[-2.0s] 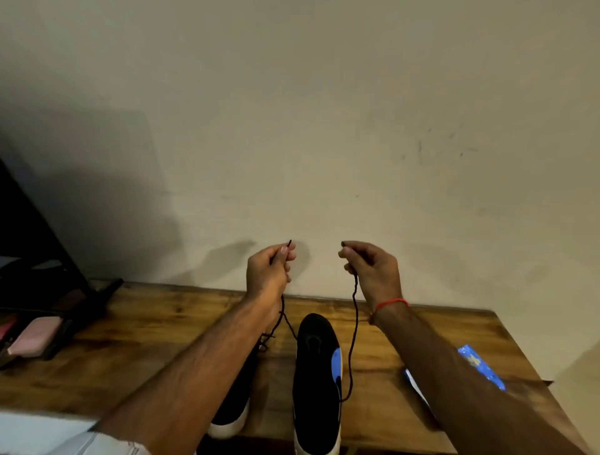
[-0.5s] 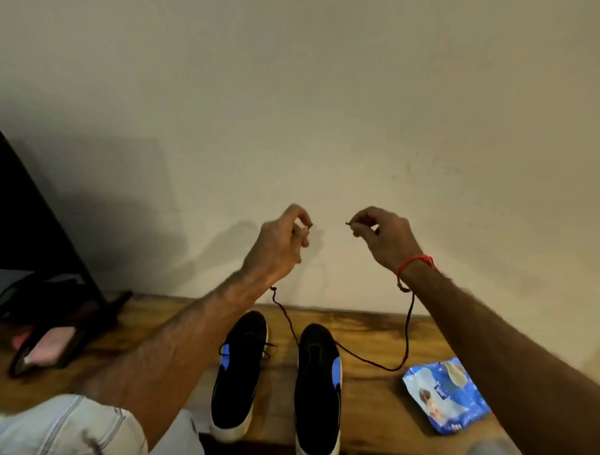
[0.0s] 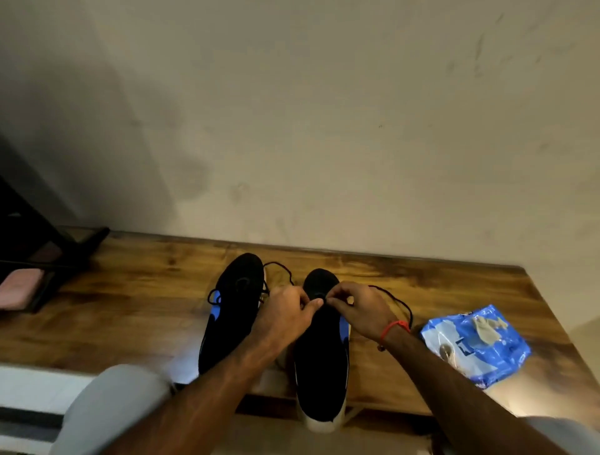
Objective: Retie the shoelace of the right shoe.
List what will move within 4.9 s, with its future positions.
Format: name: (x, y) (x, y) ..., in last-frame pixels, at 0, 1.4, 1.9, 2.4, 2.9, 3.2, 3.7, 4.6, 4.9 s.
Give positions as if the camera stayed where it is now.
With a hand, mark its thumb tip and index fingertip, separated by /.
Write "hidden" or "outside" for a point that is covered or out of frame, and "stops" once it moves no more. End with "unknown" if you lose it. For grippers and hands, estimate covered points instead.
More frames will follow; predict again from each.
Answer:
black shoelace: (328, 298) (319, 310) (318, 312) (315, 308) (307, 306) (293, 290) (299, 285) (295, 300) (298, 306)
left hand: (324, 297)/(310, 303) (322, 319)/(301, 300) (323, 318)/(306, 300) (314, 307)/(312, 307) (302, 303)/(303, 306) (255, 243)/(260, 241) (276, 241)/(284, 244) (272, 254)/(283, 266) (295, 316)/(294, 326)
right hand: (329, 301)/(326, 301) (312, 310)/(308, 310) (316, 310)/(315, 313) (307, 305)/(308, 304) (308, 301)/(307, 290) (309, 307)/(305, 299) (309, 312)/(308, 300) (313, 314)/(310, 299) (315, 317)/(308, 301)

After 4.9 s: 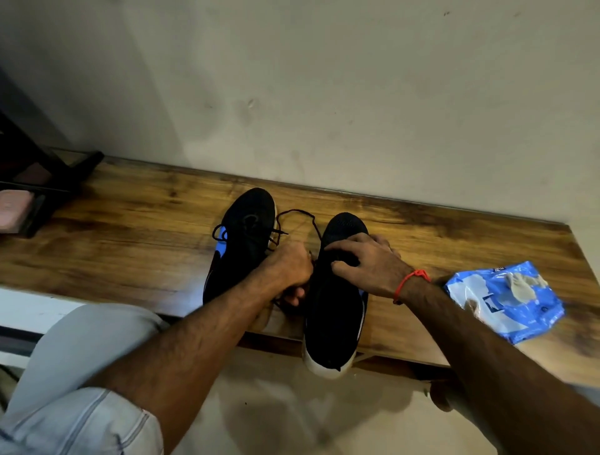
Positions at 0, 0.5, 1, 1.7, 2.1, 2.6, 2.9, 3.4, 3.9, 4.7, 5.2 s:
black shoelace: (312, 249) (316, 248) (319, 243) (313, 241) (315, 271) (314, 225) (312, 225) (313, 225) (312, 224) (312, 223) (352, 247)
left hand: (309, 259)/(306, 270) (312, 254)/(301, 257) (316, 219)/(306, 216) (288, 231)/(288, 223) (346, 226)/(347, 223) (351, 256)/(346, 254) (349, 258)/(346, 254) (352, 262)/(349, 258) (352, 260)/(349, 253) (355, 259)/(353, 254) (352, 258)/(331, 241)
right hand: (332, 261)/(325, 244) (338, 264)/(329, 245) (393, 253)/(362, 233) (360, 251)/(359, 258) (342, 256)/(355, 259) (359, 255)/(356, 264) (349, 254)/(352, 266) (359, 256)/(354, 263) (359, 256)/(353, 261) (363, 251)/(360, 263) (377, 243)/(377, 237)

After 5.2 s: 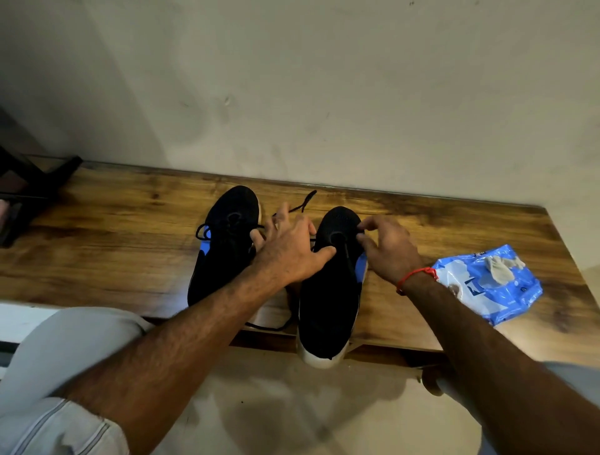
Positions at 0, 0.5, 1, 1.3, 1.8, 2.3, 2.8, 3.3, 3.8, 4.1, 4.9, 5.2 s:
black shoelace: (336, 239) (359, 244) (365, 242) (366, 243) (367, 243) (361, 246) (358, 242) (345, 245) (342, 247) (333, 240) (340, 202) (355, 137)
left hand: (335, 249)/(315, 234) (326, 242)/(306, 255) (326, 243)/(301, 262) (327, 243)/(301, 265) (328, 243)/(300, 265) (328, 244)/(302, 265) (327, 244)/(302, 268) (319, 243)/(310, 245) (313, 244)/(304, 247) (316, 237)/(314, 236) (319, 153)/(334, 161) outside
right hand: (359, 234)/(359, 228) (393, 227)/(392, 222) (382, 240)/(382, 223) (387, 242)/(394, 235) (390, 241)/(393, 229) (354, 250)/(352, 234) (356, 243)/(364, 238) (353, 251)/(350, 236) (352, 250)/(357, 242) (343, 251)/(341, 239) (357, 149)/(355, 171) outside

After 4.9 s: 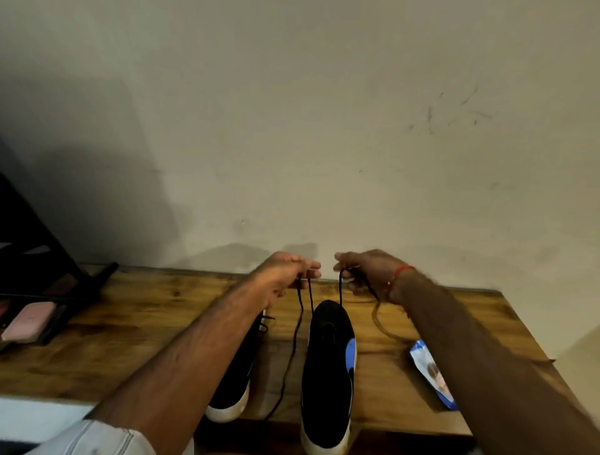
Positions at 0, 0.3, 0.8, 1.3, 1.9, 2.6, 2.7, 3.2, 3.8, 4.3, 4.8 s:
black shoelace: (326, 296) (330, 255) (341, 205) (342, 191) (366, 357) (346, 342) (346, 342) (321, 335) stops
left hand: (309, 262)/(320, 266) (315, 179)/(328, 183) (331, 80)/(330, 78) (342, 47)/(347, 59) (299, 196)/(300, 225) (322, 329)/(304, 336) (331, 338)/(310, 341) (307, 334)/(307, 350) (308, 335)/(311, 346) stops
right hand: (335, 258)/(335, 272) (359, 179)/(346, 181) (368, 80)/(361, 84) (363, 35)/(346, 55) (370, 202)/(359, 200) (343, 324)/(342, 328) (339, 327)/(339, 330) (324, 338)/(324, 342) (318, 338)/(319, 342) (317, 343)/(317, 347) (320, 338)/(320, 346)

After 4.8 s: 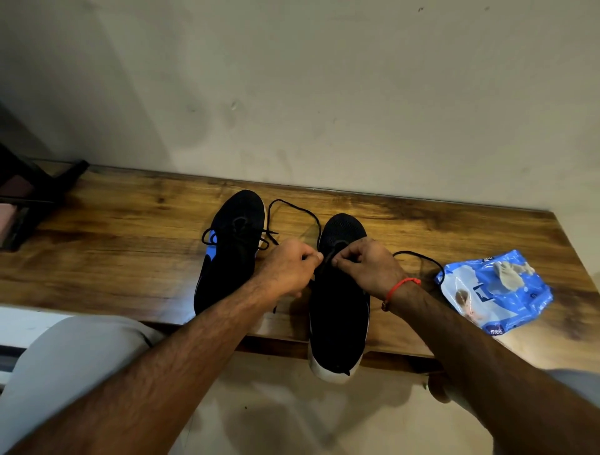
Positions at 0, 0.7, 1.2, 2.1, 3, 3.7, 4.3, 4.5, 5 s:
black shoelace: (329, 256) (331, 257) (330, 258) (319, 243) (309, 234) (304, 272) (317, 250) (318, 262) (322, 252)
left hand: (322, 253)/(323, 266) (321, 258)/(327, 254) (318, 265)/(325, 255) (324, 240)/(319, 246) (294, 209)/(290, 208) (272, 295)/(276, 282) (337, 231)/(338, 225) (327, 227)/(330, 217) (339, 227)/(339, 220)
right hand: (333, 259)/(334, 268) (337, 257)/(336, 263) (334, 261)/(331, 267) (324, 261)/(328, 251) (331, 268)/(331, 254) (387, 231)/(367, 226) (336, 238)/(339, 245) (346, 224)/(355, 210) (334, 244)/(332, 245)

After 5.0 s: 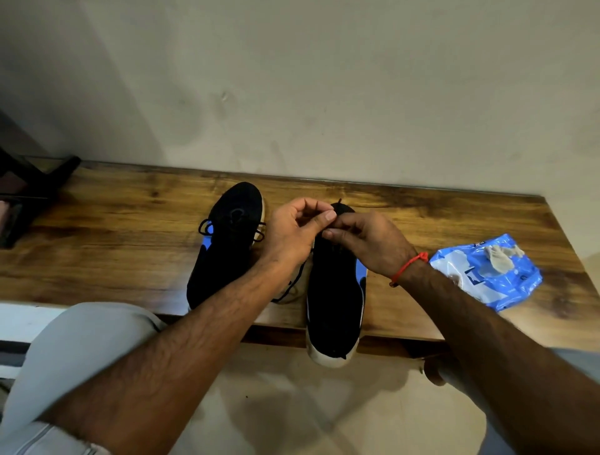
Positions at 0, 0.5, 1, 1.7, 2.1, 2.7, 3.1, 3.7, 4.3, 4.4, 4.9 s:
black shoelace: (314, 239) (300, 216) (297, 215) (293, 213) stops
left hand: (330, 214)/(330, 208) (340, 247)/(339, 246) (344, 260)/(340, 256) (347, 252)/(339, 250) (341, 251)/(336, 246) (341, 252)/(337, 248) (342, 250)/(335, 246) (341, 252)/(338, 249) (338, 250)/(334, 249) (339, 251)/(337, 249) (339, 251)/(342, 251)
right hand: (326, 231)/(324, 233) (333, 256)/(351, 252) (350, 252)/(352, 262) (350, 246)/(348, 255) (349, 246)/(346, 252) (343, 253)/(345, 260) (346, 251)/(343, 260) (346, 249)/(343, 259) (346, 247)/(340, 257) (345, 248)/(339, 256) (346, 249)/(349, 250)

